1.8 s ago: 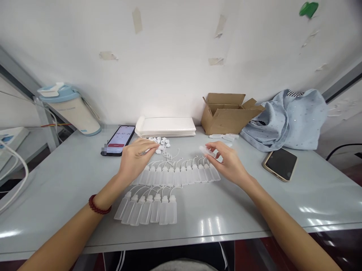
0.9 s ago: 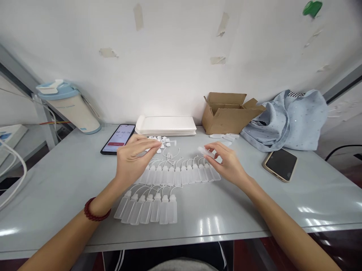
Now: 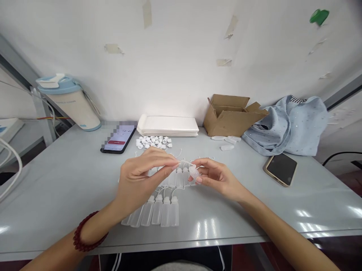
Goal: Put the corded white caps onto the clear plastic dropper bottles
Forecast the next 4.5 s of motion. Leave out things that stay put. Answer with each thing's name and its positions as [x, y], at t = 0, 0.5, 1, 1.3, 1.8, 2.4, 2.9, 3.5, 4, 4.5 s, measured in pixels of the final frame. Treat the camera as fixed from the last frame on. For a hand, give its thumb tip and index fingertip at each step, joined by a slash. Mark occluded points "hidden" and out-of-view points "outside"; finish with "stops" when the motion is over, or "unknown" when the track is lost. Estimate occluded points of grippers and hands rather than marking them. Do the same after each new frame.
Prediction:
clear plastic dropper bottle: [194, 173] [195, 175] [194, 177] [194, 177] [195, 177] [195, 187] [193, 187] [190, 188] [191, 190] [186, 218]
white corded cap: [179, 163] [180, 165] [186, 170] [188, 172] [189, 173] [189, 178] [188, 177] [190, 176] [191, 176] [189, 203]
left hand: [174, 166]/[181, 168] [174, 168]/[183, 170] [180, 172]/[190, 175] [182, 177]/[191, 179] [186, 179]/[194, 181] [188, 180]/[192, 179] [187, 179]/[189, 176] [184, 189]/[195, 170] [189, 196]/[195, 177] [187, 234]/[188, 215]
right hand: [198, 179]/[192, 167] [198, 181]/[192, 169] [198, 182]/[191, 170] [198, 182]/[191, 171] [199, 182]/[191, 172] [196, 187]/[190, 171] [196, 184]/[189, 171] [194, 183]/[186, 170] [193, 183]/[186, 177] [203, 221]/[194, 218]

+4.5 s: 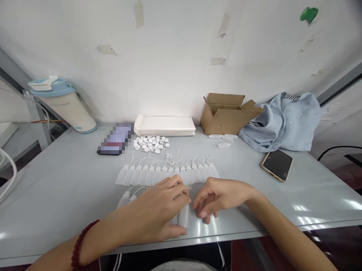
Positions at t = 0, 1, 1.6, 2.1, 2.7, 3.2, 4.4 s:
clear plastic dropper bottle: [224, 145] [224, 145] [224, 145] [224, 145] [217, 147] [196, 158] [190, 169]
white corded cap: hidden hidden hidden hidden [163, 148] [166, 148] [186, 162]
left hand: [185, 232]/[186, 213] [186, 231]/[179, 211] [177, 174]/[177, 169] [175, 164]/[175, 158] [163, 146]/[165, 144] [168, 152]/[170, 149] [180, 179]/[190, 165]
right hand: [200, 218]/[192, 216] [193, 217]/[187, 217] [224, 143]/[220, 143] [227, 148]/[218, 144] [211, 148]/[212, 145] [199, 161]/[203, 158] [191, 176]/[190, 164]

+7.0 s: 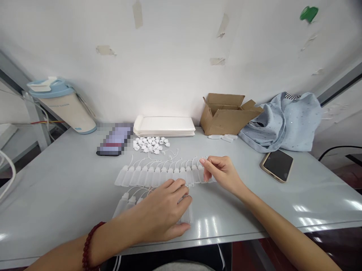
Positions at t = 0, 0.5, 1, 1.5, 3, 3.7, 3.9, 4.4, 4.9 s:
clear plastic dropper bottle: [214, 136] [214, 136] [214, 136] [215, 138] [187, 175] [189, 173] [191, 176] [190, 186] [198, 219]
white corded cap: hidden hidden hidden [165, 149] [180, 170] [186, 168] [188, 167] [191, 172] [199, 201]
left hand: [190, 225]/[188, 208] [179, 184]/[179, 177] [163, 152]/[165, 155] [167, 151]/[167, 153] [178, 171]/[180, 172] [180, 179]/[188, 172] [180, 181]/[189, 171] [190, 197]/[194, 177] [206, 239]/[202, 208]
right hand: [200, 159]/[208, 178] [205, 153]/[211, 170] [221, 142]/[217, 136] [222, 142]/[214, 137] [189, 181]/[184, 171] [188, 180]/[184, 168] [190, 177]/[187, 169] [193, 180]/[191, 175] [214, 214]/[202, 208]

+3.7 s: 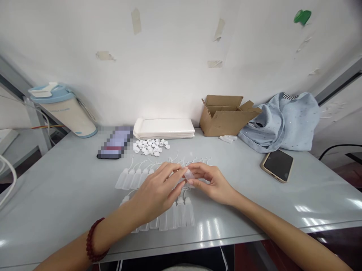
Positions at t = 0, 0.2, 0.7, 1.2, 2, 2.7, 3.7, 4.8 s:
clear plastic dropper bottle: [189, 175] [191, 178] [190, 188] [199, 222] [198, 217] [199, 215] [198, 211] [198, 211]
white corded cap: [186, 170] [188, 168] [191, 174] [200, 203] [197, 200] [195, 198] stops
left hand: [181, 182]/[188, 173] [180, 183]/[189, 173] [190, 199]/[194, 179] [207, 242]/[203, 210] [205, 234]/[199, 209] [203, 225]/[200, 204] [163, 161]/[174, 164] [165, 156]/[166, 157]
right hand: [188, 181]/[185, 170] [191, 179]/[187, 171] [193, 182]/[191, 177] [215, 216]/[202, 211] [213, 217]/[211, 219] [211, 212]/[207, 213] [226, 142]/[221, 141] [224, 146]/[221, 141]

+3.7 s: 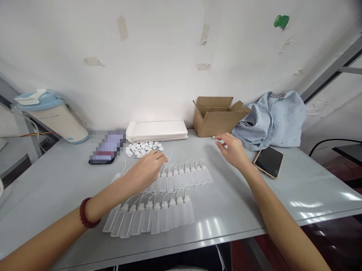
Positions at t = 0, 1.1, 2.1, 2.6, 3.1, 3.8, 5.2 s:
clear plastic dropper bottle: [220, 141] [217, 143] [178, 183] [179, 181] [180, 181] [183, 187] [192, 182]
white corded cap: hidden [155, 157] [175, 176] [177, 174] [179, 174] [182, 177] [189, 169]
left hand: [155, 164]/[167, 166] [155, 159]/[157, 160] [170, 178]/[175, 182] [170, 179]/[176, 183] [170, 180]/[176, 177] [181, 196]/[183, 175] [188, 189]/[191, 166]
right hand: [217, 142]/[213, 141] [216, 146]/[213, 141] [180, 190]/[172, 180] [181, 187]/[174, 174] [182, 187]/[176, 175] [182, 186]/[182, 179] [188, 180]/[193, 176]

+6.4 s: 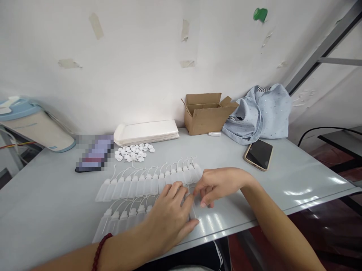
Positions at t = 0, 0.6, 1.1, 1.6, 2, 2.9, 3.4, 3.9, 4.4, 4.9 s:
clear plastic dropper bottle: [214, 134] [214, 134] [214, 134] [214, 136] [209, 139] [210, 133] [201, 138] [192, 145] [189, 148] [185, 152]
white corded cap: hidden hidden hidden hidden hidden [125, 153] [132, 161] [134, 159] [133, 160] [137, 157]
left hand: [196, 220]/[193, 203] [194, 215]/[192, 198] [148, 152]/[150, 151] [148, 151]/[153, 151] [148, 155]/[150, 156] [123, 156]/[125, 156] [128, 162]/[135, 163] [131, 160]/[136, 161] [130, 162]/[135, 164] [139, 158]/[139, 160]
right hand: [201, 209]/[197, 209] [197, 190]/[197, 192] [220, 135]/[217, 130] [218, 140]/[213, 132] [212, 141]/[208, 139] [208, 135]/[210, 131] [200, 141]/[201, 137] [192, 149]/[192, 145] [190, 151]/[189, 148] [187, 156]/[185, 152]

